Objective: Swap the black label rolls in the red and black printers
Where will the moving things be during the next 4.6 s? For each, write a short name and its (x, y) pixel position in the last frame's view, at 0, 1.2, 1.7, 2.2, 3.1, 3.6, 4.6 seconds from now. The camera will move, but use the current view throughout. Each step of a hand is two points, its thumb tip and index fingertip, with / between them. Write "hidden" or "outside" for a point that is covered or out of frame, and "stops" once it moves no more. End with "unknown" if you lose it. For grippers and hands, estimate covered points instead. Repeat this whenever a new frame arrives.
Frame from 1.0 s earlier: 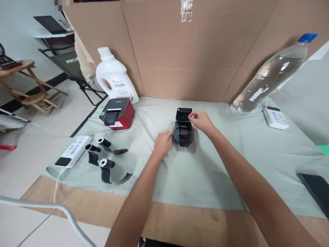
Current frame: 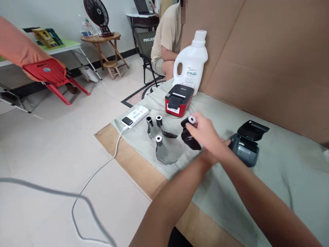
black portable printer: hidden (255, 149) (255, 149) (253, 150) (253, 153) (245, 153) outside
black label roll: (191, 128) (180, 129) stops
black label roll: (159, 143) (238, 144) (249, 148) (245, 150) (244, 162) (240, 166) hidden
right hand: (190, 124)/(191, 120) (257, 144)/(253, 138) (257, 146)/(253, 139) (252, 147)/(249, 141) (263, 143)/(256, 140) (248, 146)/(243, 137) outside

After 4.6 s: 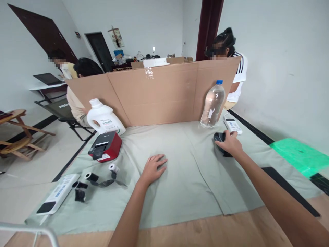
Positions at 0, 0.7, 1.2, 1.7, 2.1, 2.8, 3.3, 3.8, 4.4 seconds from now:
red and black printer: (106, 146) (106, 146) (109, 144) (159, 145) (162, 148) (162, 148) (162, 147) (161, 148) (159, 149)
black label roll: hidden hidden hidden (158, 156) (158, 156) (158, 156) (158, 156) (157, 143) (152, 153)
left hand: (164, 167)/(168, 160) (85, 146)/(82, 141) (99, 144)/(100, 142) (147, 149)/(147, 143) (152, 152)/(151, 145) (152, 155)/(154, 153) (150, 154)/(153, 153) (151, 155)/(155, 152) (155, 158)/(155, 148)
right hand: (216, 140)/(223, 135) (129, 154)/(129, 143) unknown

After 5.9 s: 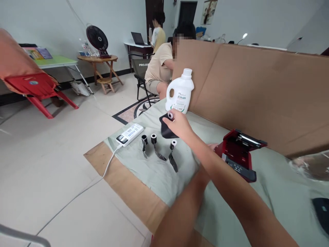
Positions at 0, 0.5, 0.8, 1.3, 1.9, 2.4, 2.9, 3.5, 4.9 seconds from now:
red and black printer: (240, 156) (237, 159) (237, 159) (238, 160) (248, 166) (247, 164) (243, 164) (239, 163) (177, 120)
black label roll: (154, 139) (154, 139) (154, 139) (153, 138) (238, 153) (231, 159) (235, 163) hidden hidden
black label roll: (168, 123) (163, 138) (163, 140) (165, 143) stops
left hand: (225, 159)/(219, 144) (224, 159)/(221, 146) (224, 159)/(221, 147) (223, 160)/(221, 147) (224, 164)/(220, 151) (225, 170)/(232, 165) (227, 171)/(234, 168) (231, 167)/(229, 153) (166, 114)/(165, 108)
right hand: (166, 118)/(167, 116) (160, 133)/(162, 133) (160, 137)/(164, 137) (153, 137)/(153, 135) (259, 152)/(253, 149) (237, 157)/(235, 152) (267, 146)/(263, 141) (248, 162)/(253, 147) (187, 133)/(194, 120)

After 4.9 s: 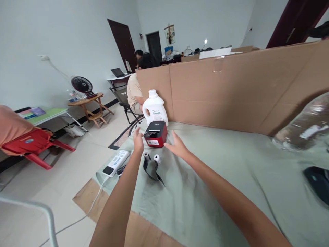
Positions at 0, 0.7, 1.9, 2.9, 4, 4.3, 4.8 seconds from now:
black portable printer: (318, 184) (322, 193) (217, 169) stops
left hand: (142, 134)/(141, 128) (221, 225)/(220, 199) (198, 167)/(204, 156) (199, 167)/(205, 157) (199, 167)/(204, 157) (198, 166)/(204, 155) (197, 166)/(201, 155)
right hand: (165, 145)/(170, 130) (293, 174)/(319, 169) (226, 167)/(222, 158) stops

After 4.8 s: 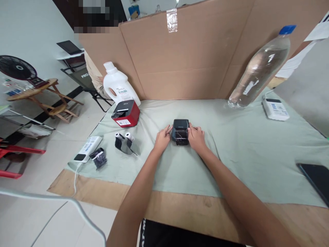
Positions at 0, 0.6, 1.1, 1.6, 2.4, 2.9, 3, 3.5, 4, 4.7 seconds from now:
black label roll: (181, 137) (181, 137) (181, 137) (181, 137) (181, 137) (181, 137) (181, 137) (181, 129) (137, 142) (142, 136)
left hand: (168, 134)/(171, 124) (167, 135)/(172, 127) (166, 135)/(172, 127) (166, 135)/(172, 127) (170, 133)/(172, 125) (173, 119)/(177, 112) (176, 121)/(180, 119) (179, 124)/(184, 121) (141, 134)/(139, 131) (98, 154)/(97, 148)

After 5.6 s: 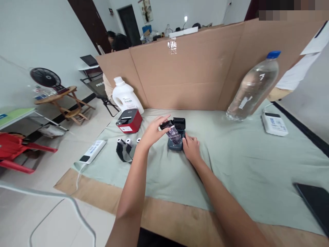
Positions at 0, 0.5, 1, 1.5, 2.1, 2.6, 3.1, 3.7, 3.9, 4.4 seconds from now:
black portable printer: (176, 137) (177, 137) (177, 137) (177, 137) (177, 135) (177, 139) (176, 138) (176, 138) (172, 137) (225, 134)
black label roll: (169, 128) (175, 130) (177, 134) (177, 133) (176, 135) hidden hidden hidden hidden hidden
left hand: (170, 128)/(172, 116) (174, 130)/(177, 122) (172, 132)/(174, 129) (170, 134)/(175, 129) (172, 145)/(175, 141) (172, 146)/(176, 142) (173, 148)/(176, 142) (171, 149)/(174, 148) (173, 155)/(174, 155) (172, 154)/(175, 155)
right hand: (184, 138)/(184, 134) (184, 138)/(184, 133) (184, 138)/(184, 133) (184, 138)/(184, 133) (183, 123)/(185, 117) (181, 134)/(180, 125) (180, 134)/(179, 127) (178, 133)/(181, 127) (167, 139)/(174, 129) (220, 137)/(225, 121)

